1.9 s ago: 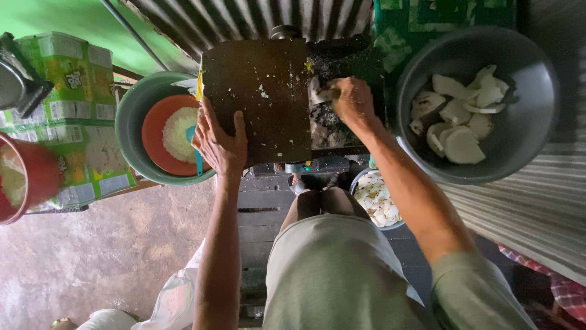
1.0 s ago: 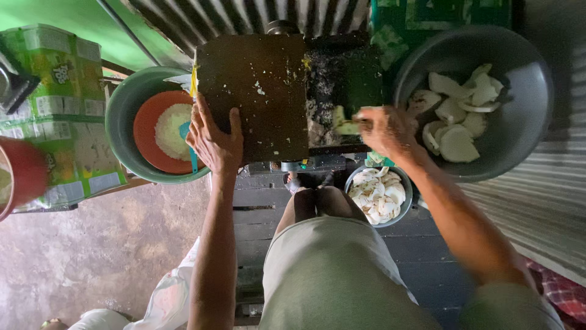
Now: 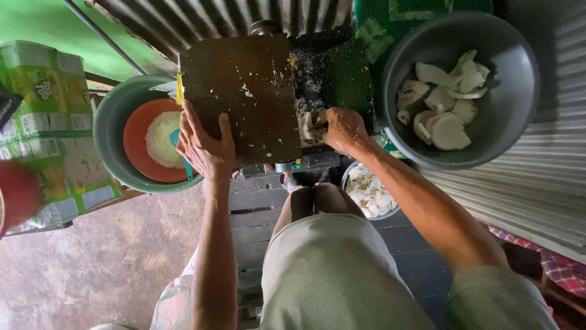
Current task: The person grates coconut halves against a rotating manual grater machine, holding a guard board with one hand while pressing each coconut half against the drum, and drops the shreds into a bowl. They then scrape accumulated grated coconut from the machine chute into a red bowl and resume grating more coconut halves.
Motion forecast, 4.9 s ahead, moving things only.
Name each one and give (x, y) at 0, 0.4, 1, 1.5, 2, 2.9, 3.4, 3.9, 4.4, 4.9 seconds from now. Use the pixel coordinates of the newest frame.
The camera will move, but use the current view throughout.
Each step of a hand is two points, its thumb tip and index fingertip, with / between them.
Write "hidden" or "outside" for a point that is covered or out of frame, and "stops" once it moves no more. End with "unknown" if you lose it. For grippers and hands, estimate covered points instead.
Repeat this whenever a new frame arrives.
small coconut piece: (311, 126) (308, 124) (306, 116) (329, 106) (305, 104) (308, 106) (311, 103) (308, 102) (305, 99) (306, 98)
right hand: (326, 132)/(322, 122) (324, 132)/(316, 125) (320, 124)/(313, 116) (345, 105)/(337, 98) (315, 104)/(312, 102) (318, 104)/(323, 99) (331, 103)/(329, 103) (324, 100)/(323, 100) (322, 101)/(320, 98) (325, 102)/(314, 93)

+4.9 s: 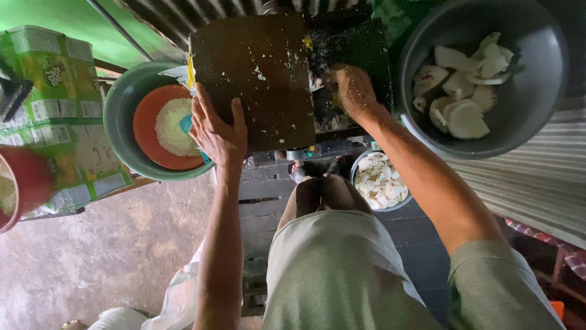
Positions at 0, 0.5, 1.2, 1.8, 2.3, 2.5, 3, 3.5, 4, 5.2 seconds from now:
small coconut piece: (319, 83) (319, 84) (310, 83) (307, 82) (307, 82) (307, 82) hidden hidden hidden hidden
large brown-speckled coconut piece: (429, 79) (429, 79) (429, 79) (429, 79) (423, 72) (428, 77) (430, 55) (340, 77) (323, 80) (321, 80)
left hand: (237, 100)/(194, 83) (238, 99)/(194, 84) (233, 101)/(189, 85) (224, 106)/(186, 89) (223, 101)/(183, 85) (225, 101)/(184, 84) (233, 99)/(191, 83) stops
right hand: (338, 87)/(327, 78) (327, 87)/(323, 82) (324, 77)/(326, 84) (423, 78)/(443, 58) (419, 70)/(436, 57) (429, 62)/(432, 72) (446, 62)/(455, 31) (354, 77)/(341, 61) (329, 84)/(325, 75) (345, 85)/(334, 76)

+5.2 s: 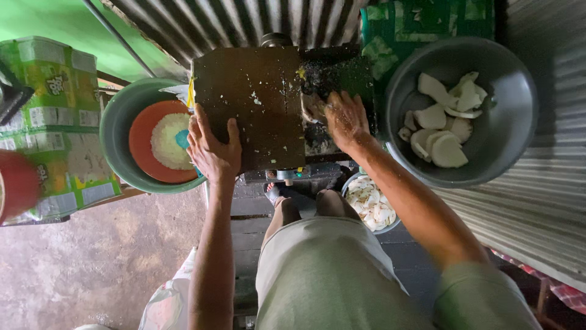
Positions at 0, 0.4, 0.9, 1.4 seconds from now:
right hand: (336, 113)/(326, 105) (328, 115)/(329, 107) (329, 115)/(325, 111) (323, 114)/(318, 107)

